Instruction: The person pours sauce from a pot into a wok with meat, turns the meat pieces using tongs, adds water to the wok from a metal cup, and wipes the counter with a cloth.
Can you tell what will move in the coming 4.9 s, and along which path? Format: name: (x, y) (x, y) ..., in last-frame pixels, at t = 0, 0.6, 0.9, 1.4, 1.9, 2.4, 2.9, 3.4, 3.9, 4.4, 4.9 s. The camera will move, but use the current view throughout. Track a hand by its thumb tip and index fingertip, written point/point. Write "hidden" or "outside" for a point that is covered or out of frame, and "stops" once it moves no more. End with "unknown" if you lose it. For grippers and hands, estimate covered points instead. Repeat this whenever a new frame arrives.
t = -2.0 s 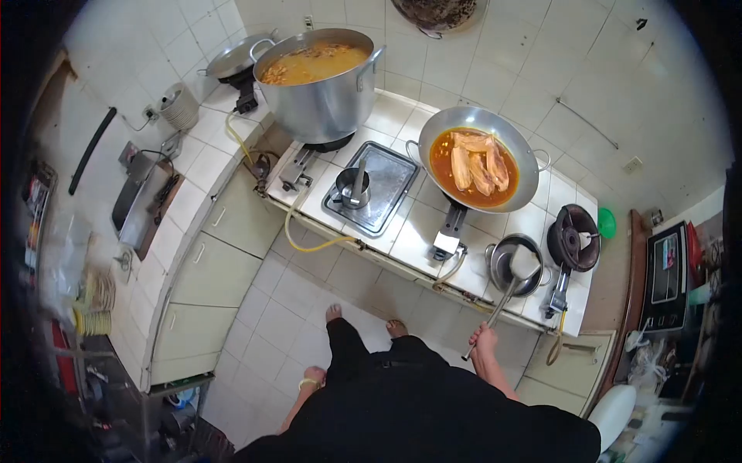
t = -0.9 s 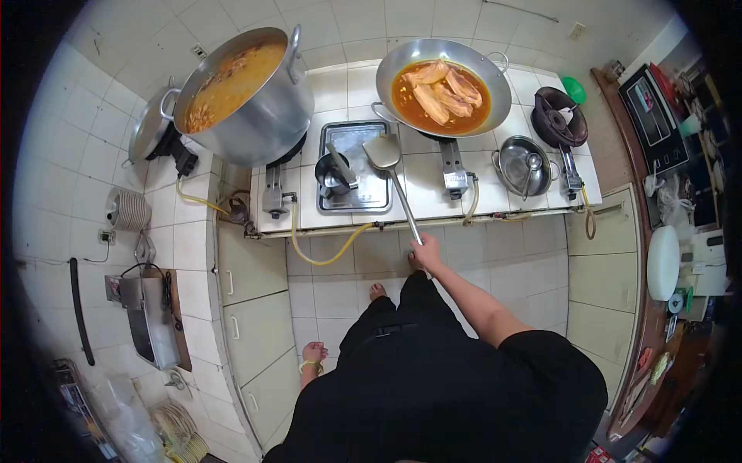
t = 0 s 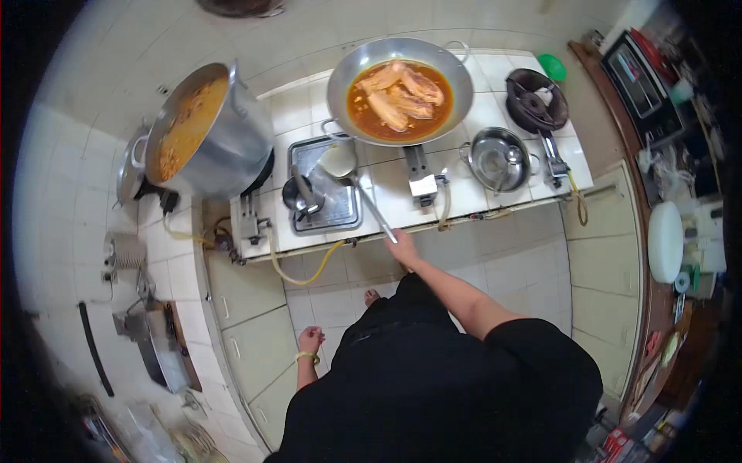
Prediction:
metal tongs: (304, 189) (304, 189) (304, 189) (304, 189) (319, 187) (318, 221) (329, 205) (506, 202) (557, 234) (414, 239) (352, 227)
metal cup with handle: (301, 196) (301, 196) (301, 196) (301, 196) (301, 196) (301, 196) (301, 196) (301, 196) (301, 196) (302, 196) (301, 177)
left hand: (318, 329)/(320, 330) (319, 371)/(319, 373) (312, 344)/(313, 346) (334, 277)/(339, 278) (302, 197)/(314, 195) (336, 240)/(338, 237) (355, 257)/(344, 246) (489, 277)/(483, 258) (533, 284)/(525, 272) (295, 219)/(280, 220) (278, 193)/(282, 200)
right hand: (387, 239)/(393, 238) (362, 243)/(371, 235) (388, 259)/(397, 247) (490, 262)/(489, 261) (513, 248)/(512, 244) (492, 293)/(492, 292) (463, 283)/(462, 275) (493, 251)/(496, 228) (561, 270)/(554, 255) (435, 264)/(437, 252) (372, 252)/(379, 231)

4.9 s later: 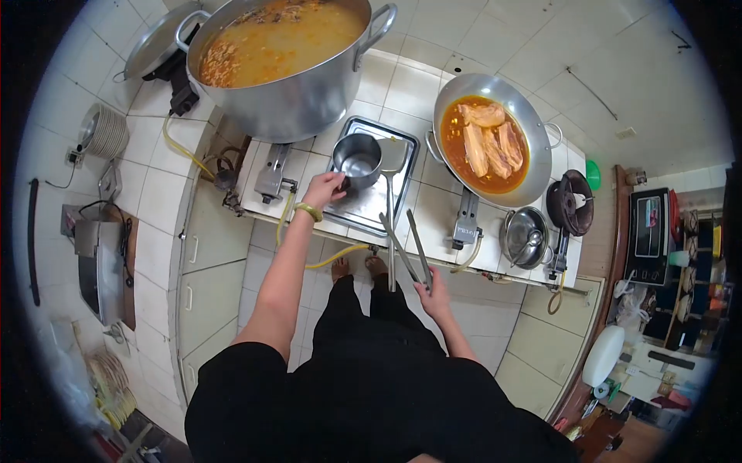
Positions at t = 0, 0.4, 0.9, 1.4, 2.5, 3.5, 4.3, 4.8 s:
metal cup with handle: (357, 161) (320, 202) (275, 406) outside outside outside outside outside
left hand: (342, 174)/(341, 184) (317, 247)/(322, 250) (298, 442)/(302, 438) outside outside outside outside outside
right hand: (416, 284)/(430, 267) (386, 232)/(390, 219) (317, 323)/(296, 311) (283, 365)/(274, 356) outside outside outside outside

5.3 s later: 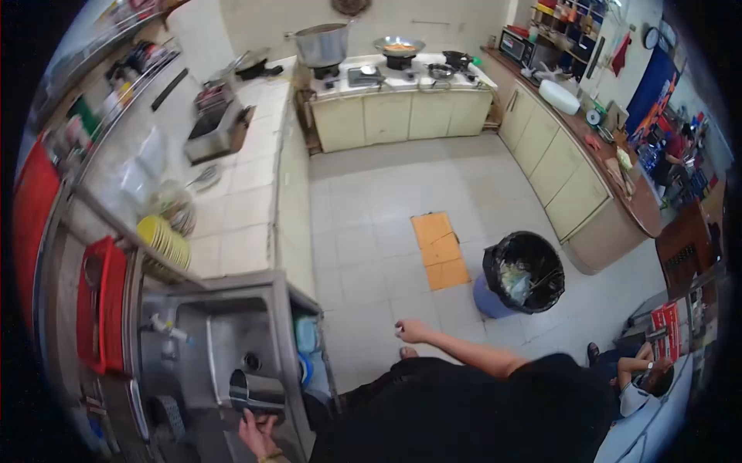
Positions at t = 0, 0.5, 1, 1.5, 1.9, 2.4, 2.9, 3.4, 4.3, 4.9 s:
metal tongs: hidden hidden hidden (367, 88) (367, 88) (367, 88) (367, 88) (367, 88) (373, 74) (415, 51)
metal cup with handle: (257, 392) (330, 150) (375, 53) (388, 19) (391, 23) (399, 26) (401, 16) (370, 41) (361, 58) (367, 60)
left hand: (247, 412)/(254, 412) (306, 172)/(309, 178) (361, 56)/(362, 61) (380, 20)/(381, 22) (387, 25)/(386, 27) (399, 30)/(397, 31) (402, 24)/(400, 25) (363, 52)/(364, 57) (360, 72)/(364, 74) (366, 72)/(366, 75)
right hand: (395, 336)/(396, 329) (456, 227)/(455, 225) (470, 241)/(470, 245) (467, 95)/(468, 96) (448, 98)/(450, 101) (464, 92)/(464, 95) (459, 83)/(459, 86) (461, 94)/(462, 97) (380, 57)/(381, 57) (422, 40)/(420, 37)

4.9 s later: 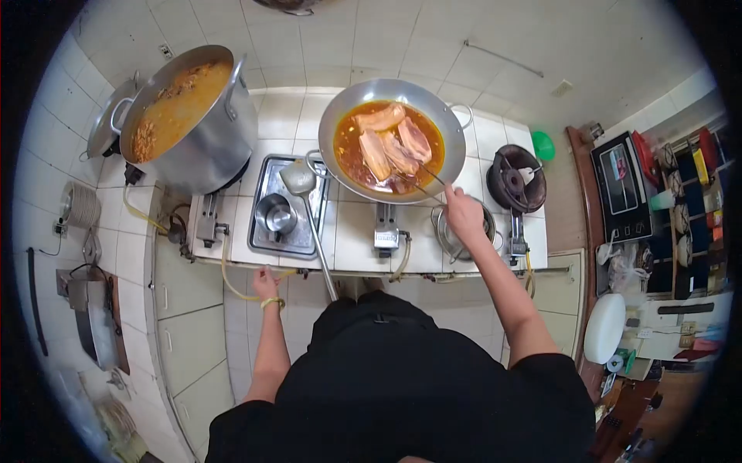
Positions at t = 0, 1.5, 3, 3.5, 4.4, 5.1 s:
metal tongs: (427, 183) (411, 156) (388, 176) (414, 193) (383, 168) (437, 167)
left hand: (268, 266)/(268, 268) (275, 334)/(279, 338) (285, 346)/(289, 350) (288, 346)/(292, 351) (281, 348)/(285, 352) (281, 351)/(285, 355)
right hand: (451, 206)/(453, 189) (428, 174)/(433, 175) (407, 192)/(414, 188) (432, 197)/(429, 211) (401, 187)/(411, 182) (470, 175)/(471, 171)

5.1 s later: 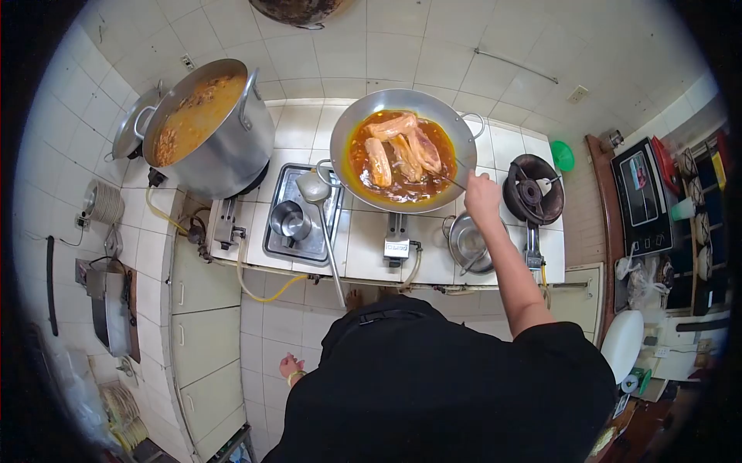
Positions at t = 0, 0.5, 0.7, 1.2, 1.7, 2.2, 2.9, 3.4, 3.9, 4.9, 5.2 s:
metal tongs: (446, 177) (436, 163) (439, 165) (443, 168) (434, 161) (454, 163) (432, 149) (411, 141) (390, 126) (438, 144) (447, 136)
pork belly strip: (393, 126) (393, 126) (393, 126) (393, 126) (393, 126) (393, 126) (393, 126) (393, 127) (391, 125) (406, 132) (411, 134)
left hand: (287, 352)/(291, 356) (286, 347)/(290, 351) (293, 353)/(297, 357) (294, 349)/(297, 353) (292, 341)/(295, 346) (292, 346)/(295, 350) (296, 346)/(298, 350) (299, 352)/(302, 355) (306, 366)/(309, 370) (298, 351)/(302, 355) (302, 357)/(305, 362)
right hand: (475, 184)/(476, 180) (447, 185)/(454, 183) (448, 182)/(453, 188) (457, 191)/(462, 189) (447, 180)/(454, 179) (469, 184)/(471, 182) (442, 167)/(447, 161) (436, 149)/(433, 139) (411, 143)/(415, 139) (445, 159)/(449, 160) (456, 148)/(459, 150)

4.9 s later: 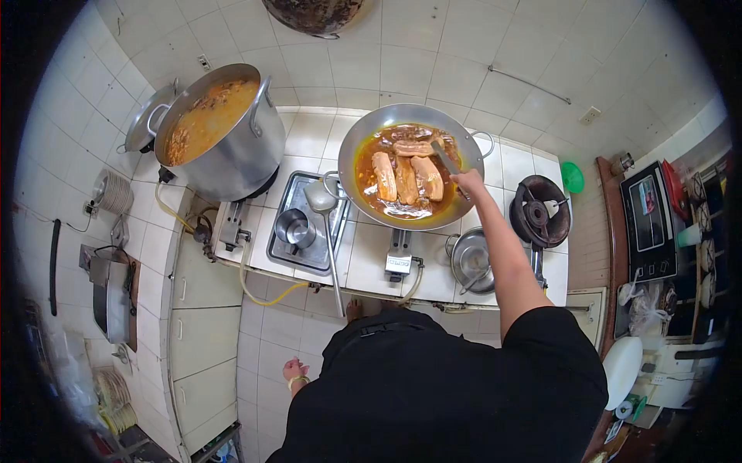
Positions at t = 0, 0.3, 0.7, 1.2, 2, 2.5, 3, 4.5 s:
metal tongs: (446, 162) (454, 155) (441, 151) (418, 145) (456, 167) (452, 179) (427, 187) (433, 232)
right hand: (452, 177)/(456, 179) (463, 168)/(466, 169) (451, 163)/(451, 163) (427, 155)/(430, 156) (462, 182)/(463, 182) (448, 190)/(451, 186) (439, 198)/(442, 196) (443, 240)/(440, 250)

